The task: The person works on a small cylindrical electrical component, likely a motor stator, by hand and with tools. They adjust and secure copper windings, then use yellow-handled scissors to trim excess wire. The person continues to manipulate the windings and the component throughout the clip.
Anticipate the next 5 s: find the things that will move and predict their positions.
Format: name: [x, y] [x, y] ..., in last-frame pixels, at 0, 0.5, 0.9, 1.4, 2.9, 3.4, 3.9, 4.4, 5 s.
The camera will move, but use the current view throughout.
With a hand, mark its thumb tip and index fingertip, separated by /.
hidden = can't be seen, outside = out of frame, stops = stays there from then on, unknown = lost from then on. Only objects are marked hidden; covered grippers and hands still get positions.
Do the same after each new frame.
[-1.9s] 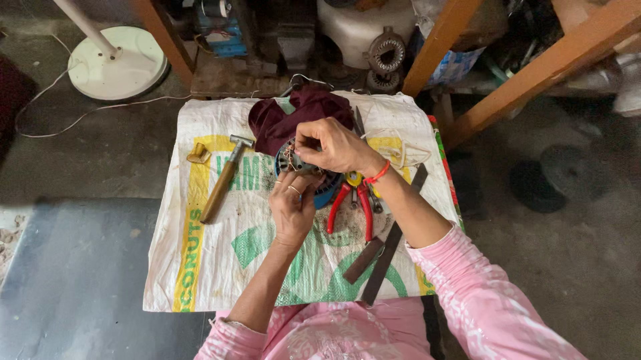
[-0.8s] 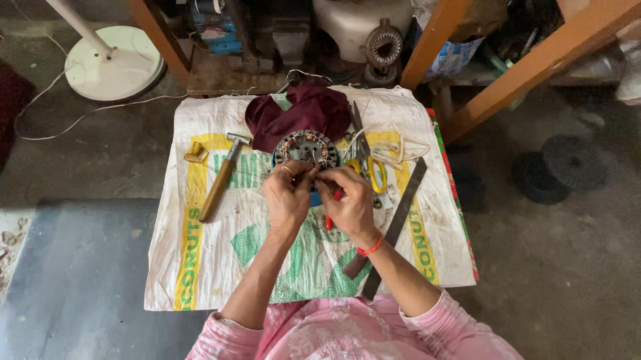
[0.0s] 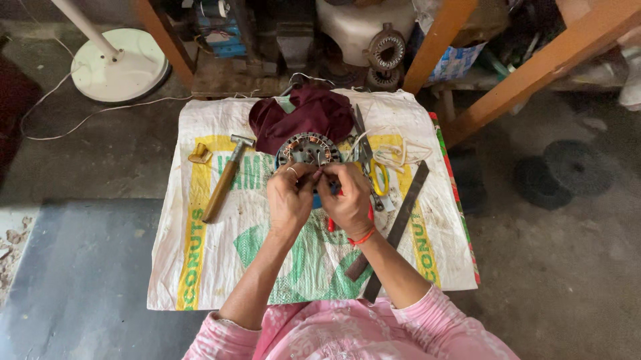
left hand: [312, 176]/[314, 168] [310, 172]/[314, 164] [316, 167]/[314, 163] [314, 167]/[314, 169] [315, 167]/[313, 174] [306, 174]/[311, 163] [316, 177]/[322, 168] [326, 155]/[327, 151] [338, 179]/[294, 133]
right hand: [323, 175]/[327, 171] [327, 167]/[327, 161] [320, 181]/[323, 179] [317, 184]/[321, 180] [326, 180]/[327, 183] [343, 201]/[344, 208] [338, 167]/[338, 168] [328, 166]/[320, 163] [309, 130]/[307, 143]

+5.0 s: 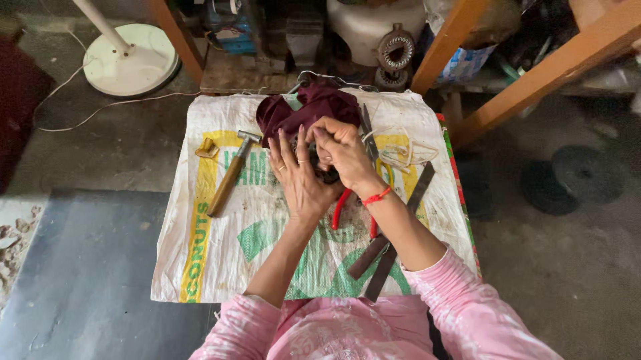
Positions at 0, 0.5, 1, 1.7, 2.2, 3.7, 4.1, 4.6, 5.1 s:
left hand: [342, 178]/[298, 132] [324, 167]/[308, 135] [332, 175]/[310, 135] [313, 181]/[313, 174] [319, 188]/[322, 181] [321, 173]/[319, 165] [317, 166]/[317, 161] [318, 172]/[315, 167] [311, 172]/[318, 167]
right hand: [314, 128]/[311, 141] [316, 158]/[313, 170] [321, 148]/[318, 159] [318, 166]/[315, 172] [364, 168]/[357, 150] [329, 158]/[330, 148] [322, 159]/[333, 154] [322, 174]/[322, 162] [327, 172]/[321, 164]

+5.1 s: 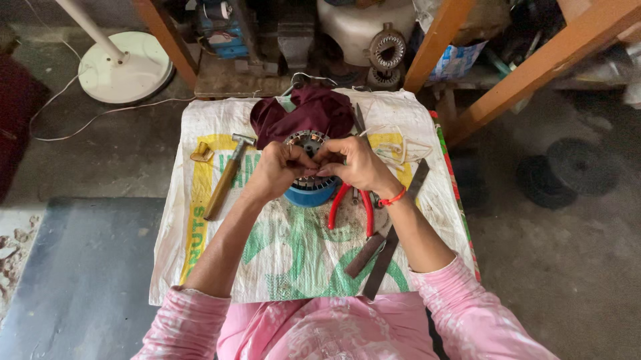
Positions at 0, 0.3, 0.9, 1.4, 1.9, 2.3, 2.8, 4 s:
left hand: [308, 171]/[315, 166] [306, 173]/[314, 167] [303, 171]/[311, 161] [301, 163]/[312, 151] [307, 172]/[312, 155] [306, 175]/[311, 155] [304, 171]/[308, 150] [316, 154]/[309, 163]

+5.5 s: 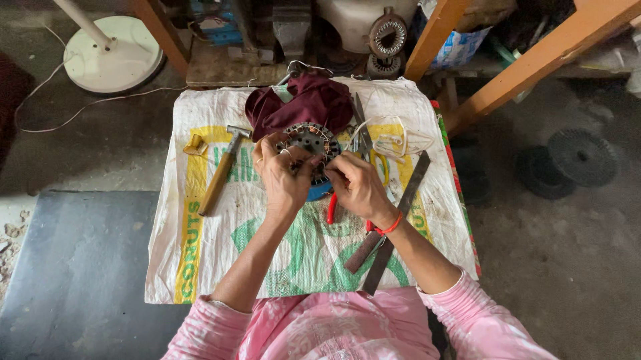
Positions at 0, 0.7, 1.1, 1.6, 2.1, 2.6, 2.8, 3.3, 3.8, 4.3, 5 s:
right hand: [330, 172]/[330, 170] [347, 175]/[337, 170] [336, 171]/[327, 164] [343, 171]/[337, 167] [338, 165]/[336, 161] [329, 166]/[332, 172] [310, 171]/[316, 177] [327, 165]/[323, 159] stops

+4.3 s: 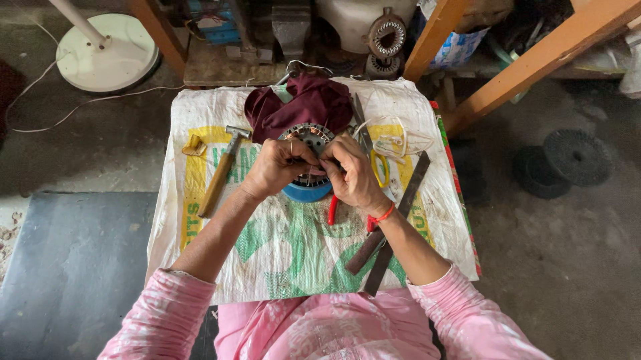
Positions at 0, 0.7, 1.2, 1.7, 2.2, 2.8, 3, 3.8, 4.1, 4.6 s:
left hand: [314, 171]/[314, 163] [315, 171]/[312, 165] [312, 169]/[308, 157] [309, 167]/[307, 154] [307, 164]/[308, 153] [312, 166]/[311, 152] [312, 171]/[314, 149] [310, 163]/[310, 152] [311, 164]/[310, 155] [312, 165]/[311, 158]
right hand: [325, 161]/[329, 160] [325, 161]/[329, 159] [323, 165]/[324, 155] [321, 166]/[326, 149] [320, 167]/[322, 154] [320, 158]/[323, 154] [321, 158]/[325, 153] [319, 156]/[326, 153] [318, 155]/[327, 152] [324, 167]/[334, 135]

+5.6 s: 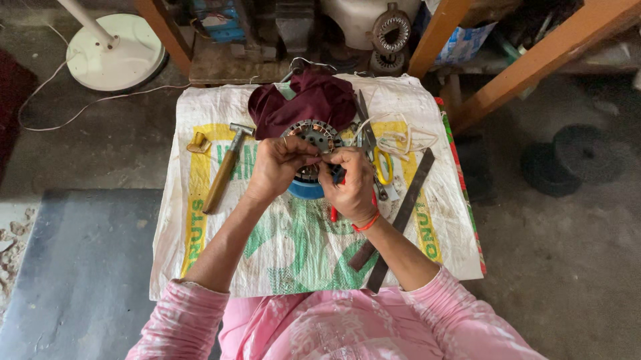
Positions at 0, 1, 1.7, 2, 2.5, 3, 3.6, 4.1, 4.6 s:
left hand: [306, 159]/[314, 152] [308, 160]/[315, 152] [306, 159]/[313, 151] [307, 159]/[312, 152] [311, 155]/[312, 152] [312, 154]/[308, 154] [302, 150]/[303, 150] [324, 220]/[319, 218] [273, 166]/[282, 161]
right hand: [324, 162]/[335, 158] [322, 163]/[338, 158] [324, 162]/[340, 153] [322, 163]/[334, 155] [319, 164]/[323, 157] [326, 162]/[327, 160] [331, 174]/[336, 177] [368, 176]/[370, 173] [373, 170]/[374, 166]

